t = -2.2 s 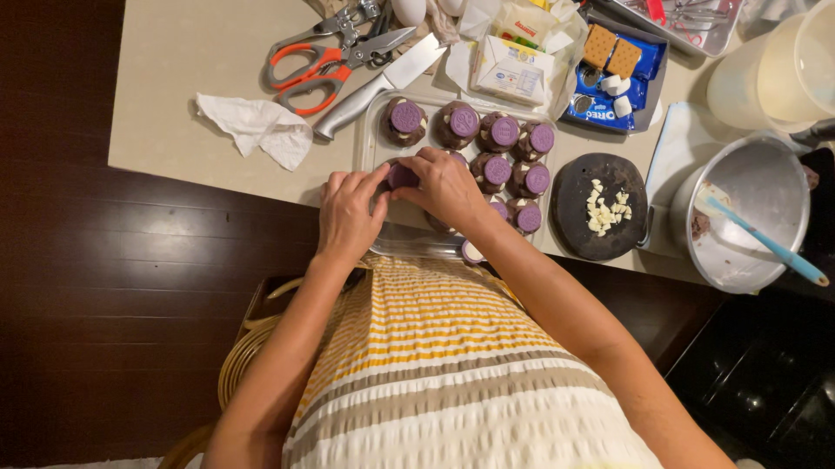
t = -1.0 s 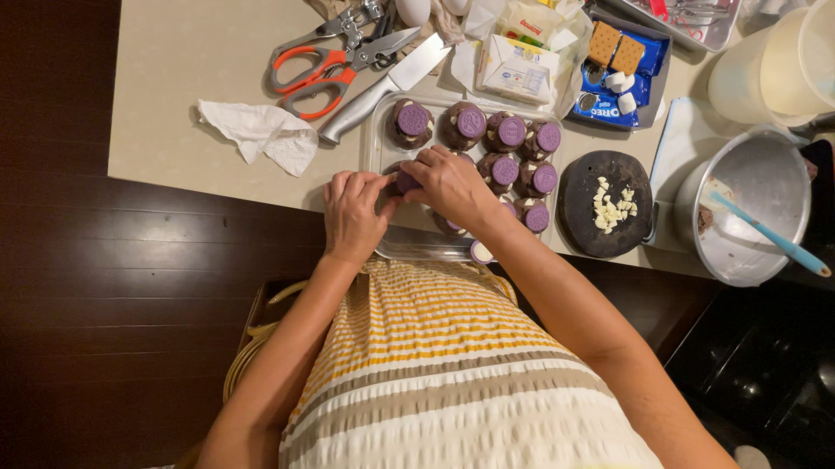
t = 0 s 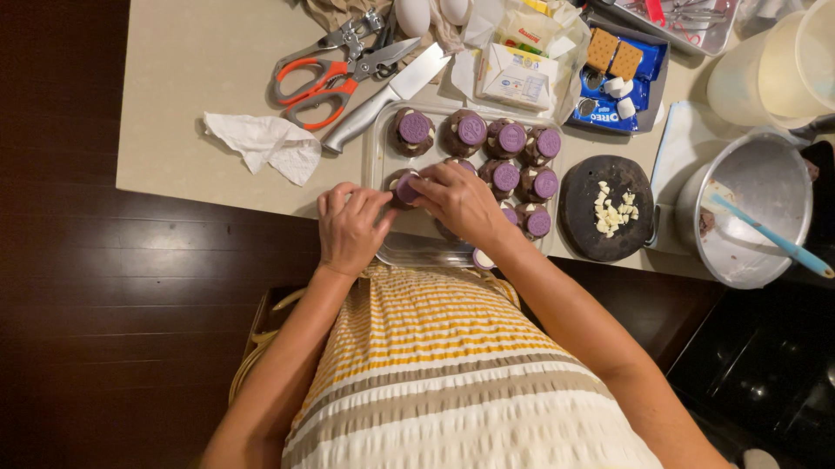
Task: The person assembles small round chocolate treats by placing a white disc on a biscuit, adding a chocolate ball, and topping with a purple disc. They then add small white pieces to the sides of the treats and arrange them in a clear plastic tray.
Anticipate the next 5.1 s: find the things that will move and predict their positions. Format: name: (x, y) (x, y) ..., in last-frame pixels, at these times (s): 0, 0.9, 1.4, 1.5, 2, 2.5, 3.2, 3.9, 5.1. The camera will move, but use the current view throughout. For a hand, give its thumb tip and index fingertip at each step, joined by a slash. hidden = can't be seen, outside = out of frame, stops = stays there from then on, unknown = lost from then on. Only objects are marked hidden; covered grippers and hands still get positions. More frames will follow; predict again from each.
plain chocolate dough ball: hidden hidden hidden hidden hidden hidden hidden (785, 203) (694, 188)
left hand: (391, 215)/(389, 198) (404, 168)/(400, 133) (401, 201)/(405, 162) (401, 209)/(413, 177) (403, 209)/(410, 181) (440, 213)/(443, 184) (507, 224)/(527, 202) (614, 240)/(632, 221) (692, 209)/(697, 192)
right hand: (419, 206)/(412, 183) (438, 161)/(421, 130) (470, 148)/(455, 122) (492, 144)/(478, 127) (586, 160)/(576, 139) (495, 206)/(484, 183) (548, 235)/(545, 219) (657, 242)/(664, 215) (671, 186)/(692, 173)

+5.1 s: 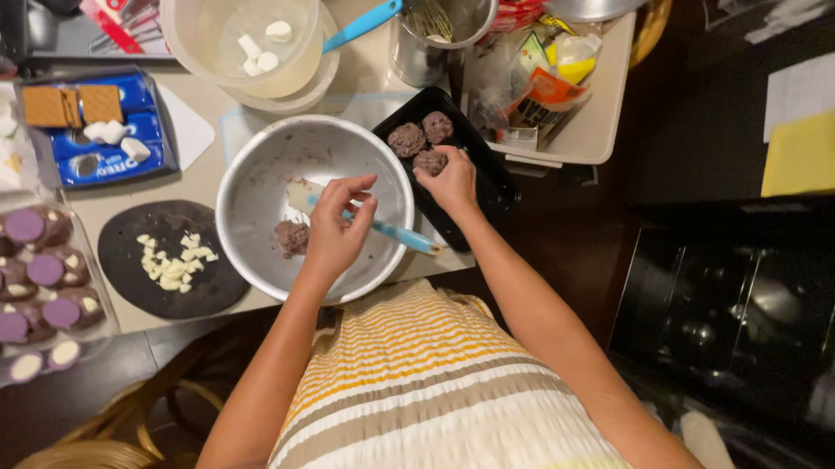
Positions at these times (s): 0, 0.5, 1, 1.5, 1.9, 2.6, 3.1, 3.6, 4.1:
plain chocolate dough ball: (431, 163) (372, 193) (262, 241) (174, 286) (143, 290) (145, 278) (166, 267) (149, 274) (166, 282)
white marshmallow: (136, 150) (136, 150) (136, 150) (136, 150) (136, 150) (136, 150) (165, 141) (62, 314) (116, 310)
left hand: (371, 202)/(370, 181) (375, 198)/(364, 160) (272, 238)/(264, 208) (188, 275)/(190, 247) (165, 281)/(166, 258) (164, 267)/(169, 248) (177, 259)/(181, 242) (144, 272)/(163, 242) (182, 281)/(185, 254)
right hand: (415, 168)/(437, 145) (389, 227)/(380, 150) (325, 179)/(312, 157) (369, 167)/(364, 152) (271, 233)/(260, 219) (229, 207)/(224, 197) (206, 124)/(206, 115) (173, 272)/(147, 270) (198, 279)/(169, 246)

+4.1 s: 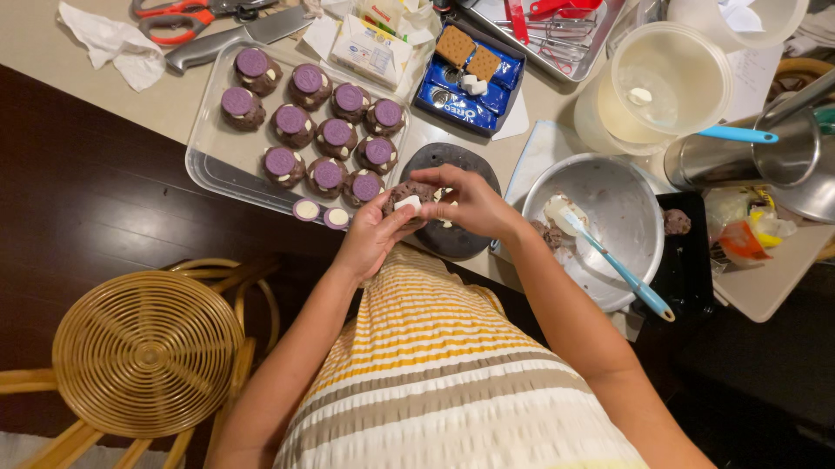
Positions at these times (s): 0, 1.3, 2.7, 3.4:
plain chocolate dough ball: (411, 203) (425, 161) hidden (436, 164)
white marshmallow: (407, 205) (434, 144) hidden hidden
left hand: (408, 209)/(416, 189) (421, 160)/(424, 139) (451, 201)/(455, 161) (431, 192)/(431, 168)
right hand: (423, 215)/(415, 177) (477, 85)/(487, 80) (456, 147)/(400, 151) (464, 139)/(417, 137)

